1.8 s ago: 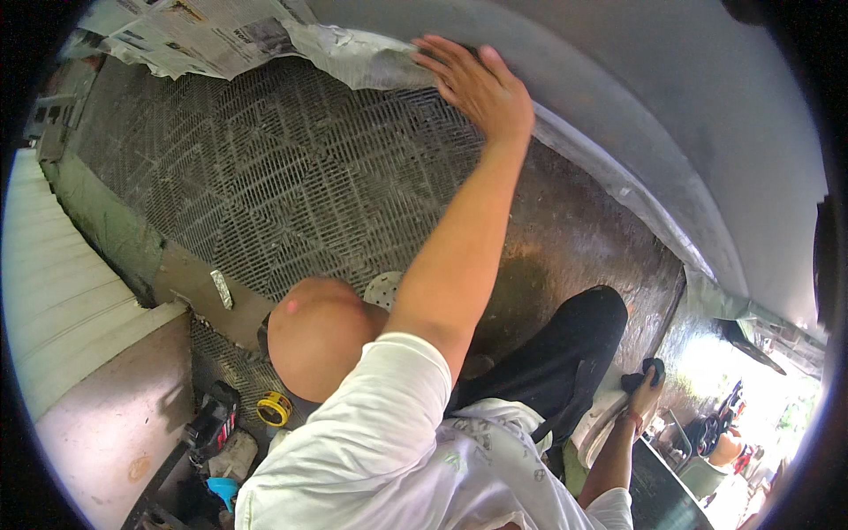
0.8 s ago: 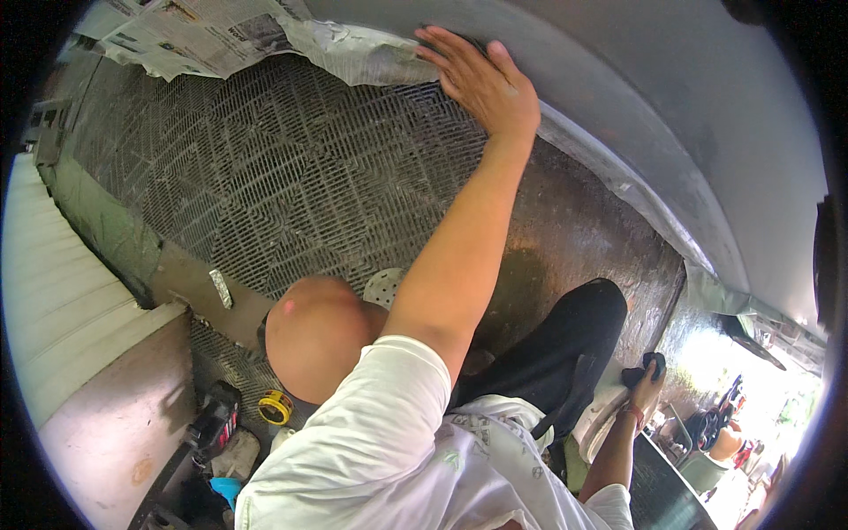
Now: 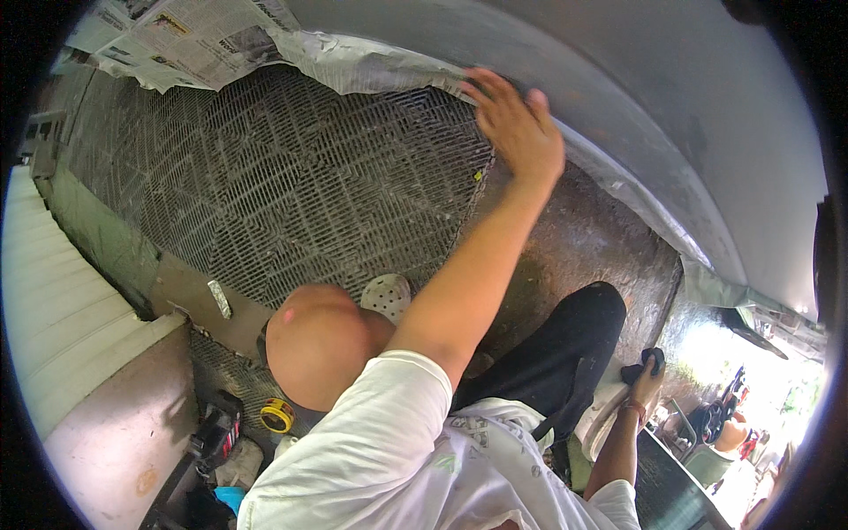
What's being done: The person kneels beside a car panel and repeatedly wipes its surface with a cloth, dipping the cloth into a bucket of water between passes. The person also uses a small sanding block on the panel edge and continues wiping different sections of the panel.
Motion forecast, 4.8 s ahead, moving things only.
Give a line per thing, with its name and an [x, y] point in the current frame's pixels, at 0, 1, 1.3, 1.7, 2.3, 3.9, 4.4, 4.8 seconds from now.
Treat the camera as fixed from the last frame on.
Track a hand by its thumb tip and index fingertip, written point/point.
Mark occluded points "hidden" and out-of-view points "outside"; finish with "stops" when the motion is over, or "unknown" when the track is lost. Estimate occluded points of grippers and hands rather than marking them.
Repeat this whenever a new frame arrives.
small sanding block wrapped in dark sandpaper: hidden hidden [515, 93] [511, 84] [458, 60] [595, 118] [574, 99] [579, 98]
dark blue cloth: [645, 364] [644, 366] [645, 363] [645, 367] [643, 368] [629, 363] stops
left hand: [532, 88]/[477, 66] [540, 94]/[486, 66] [541, 101]/[488, 68] [551, 101]/[500, 67] [502, 65]/[441, 43] [592, 164]/[613, 127] [554, 134]/[594, 114] [556, 136]/[595, 118]
right hand: [652, 356]/[655, 352] [653, 359]/[657, 354] [653, 356]/[656, 350] [653, 358]/[656, 353] [652, 357]/[656, 356] [637, 359]/[644, 359] stops

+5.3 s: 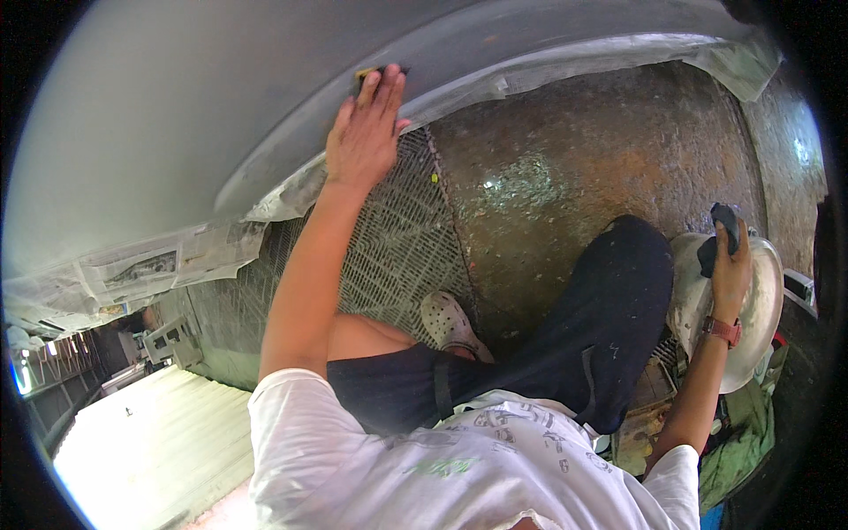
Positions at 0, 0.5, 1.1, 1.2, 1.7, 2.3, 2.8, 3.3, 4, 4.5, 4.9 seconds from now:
small sanding block wrapped in dark sandpaper: [376, 81] [349, 115] [384, 75] [430, 50] [432, 48] [431, 70] [430, 88] [413, 99] [392, 115] [388, 119] [378, 124]
left hand: [404, 121]/[399, 76] [371, 146]/[370, 106] [396, 112]/[410, 71] [435, 95]/[454, 54] [447, 89]/[457, 45] [401, 178]/[382, 170] [479, 71]/[421, 69] unknown

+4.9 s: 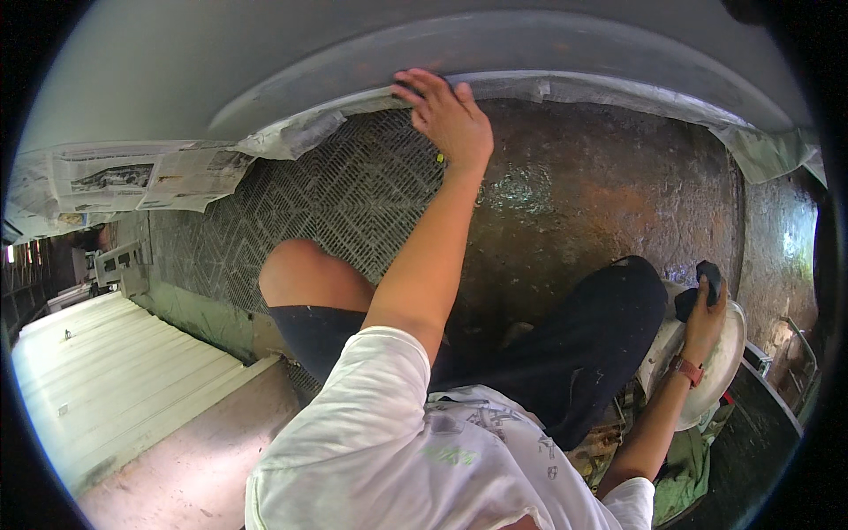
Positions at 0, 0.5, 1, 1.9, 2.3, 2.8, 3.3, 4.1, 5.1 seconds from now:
small sanding block wrapped in dark sandpaper: [413, 86] [466, 68] [566, 32] [656, 65] [592, 196] [565, 153] [667, 64] [660, 64] [647, 65]
dark blue cloth: [700, 286] [694, 284] [692, 281] [696, 276] [544, 214] [441, 143] [365, 157] [368, 162] [378, 166]
left hand: [463, 84]/[412, 66] [516, 100]/[481, 53] [563, 81]/[580, 39] [650, 110]/[660, 71] [553, 128]/[571, 151] [432, 88]/[441, 127] [373, 126]/[364, 145] [387, 143]/[367, 152] [397, 145]/[377, 151]
right hand: [704, 279]/[718, 276] [698, 276]/[711, 274] [696, 273]/[708, 270] [698, 275]/[711, 268] [636, 178]/[574, 155] [579, 150]/[577, 132] [647, 52]/[682, 55] [620, 64]/[676, 58] [619, 77]/[665, 59]

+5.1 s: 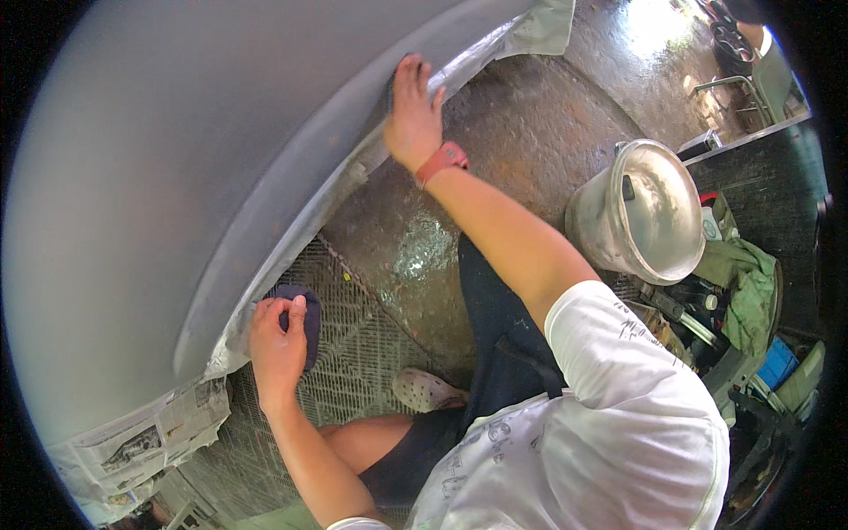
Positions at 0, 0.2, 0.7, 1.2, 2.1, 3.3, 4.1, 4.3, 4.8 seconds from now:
small sanding block wrapped in dark sandpaper: [404, 79] [407, 76] [370, 120] [404, 97] [400, 71] [652, 234] stops
dark blue cloth: [299, 323] [299, 319] [301, 316] [299, 321] [310, 306] [500, 213] [241, 321] [244, 264] [308, 193]
left hand: [298, 300]/[291, 313] [300, 294]/[292, 308] [299, 293]/[293, 305] [301, 296]/[293, 311] [309, 282]/[299, 294] [484, 202]/[465, 164] [218, 359]/[210, 319] [226, 269]/[233, 281] [306, 167]/[301, 197]
right hand: [401, 105]/[416, 57] [394, 105]/[413, 54] [358, 146]/[386, 101] [389, 112]/[419, 79] [382, 95]/[411, 49] [515, 234]/[512, 180] [587, 122]/[579, 123] [575, 132]/[576, 132] [578, 131]/[586, 132]

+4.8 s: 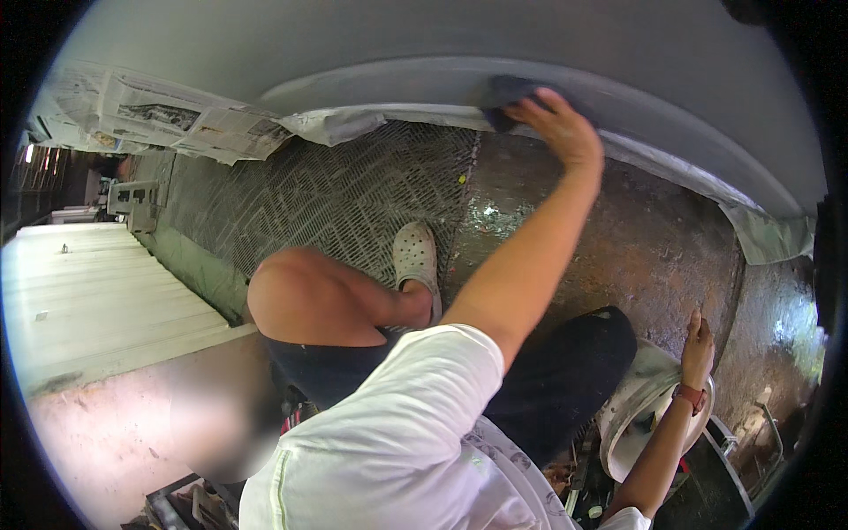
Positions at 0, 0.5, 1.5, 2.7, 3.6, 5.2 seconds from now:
dark blue cloth: [517, 102] [305, 109] [618, 86] [667, 127] [632, 103] [259, 86]
left hand: [541, 88]/[505, 96] [277, 107]/[284, 118] [638, 140]/[634, 101] [650, 135]/[658, 141] [604, 117]/[638, 124] [253, 63]/[235, 89]

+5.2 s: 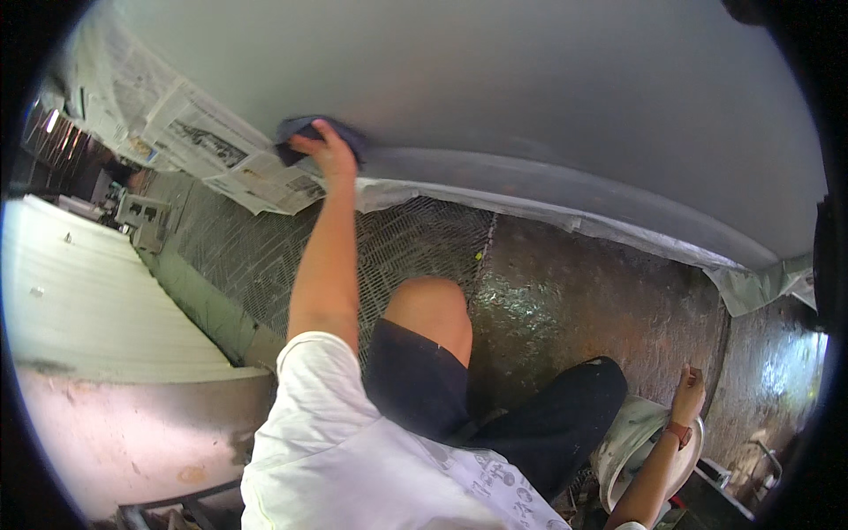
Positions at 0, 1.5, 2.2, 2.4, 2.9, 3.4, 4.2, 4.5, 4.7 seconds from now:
dark blue cloth: [315, 140] [778, 221] [417, 13] [265, 85] outside [201, 52] [286, 119] [430, 165] [567, 191]
left hand: [318, 119]/[291, 137] [768, 237]/[766, 235] [475, 45]/outside [282, 68]/[235, 65] unknown
right hand: [687, 367]/[689, 371] [681, 352]/[683, 363] [686, 362]/[692, 366] [685, 358]/[689, 363] [689, 357]/[695, 358] [690, 362]/[693, 365] [688, 359]/[693, 360] [688, 360]/[692, 365] [686, 350]/[691, 353]

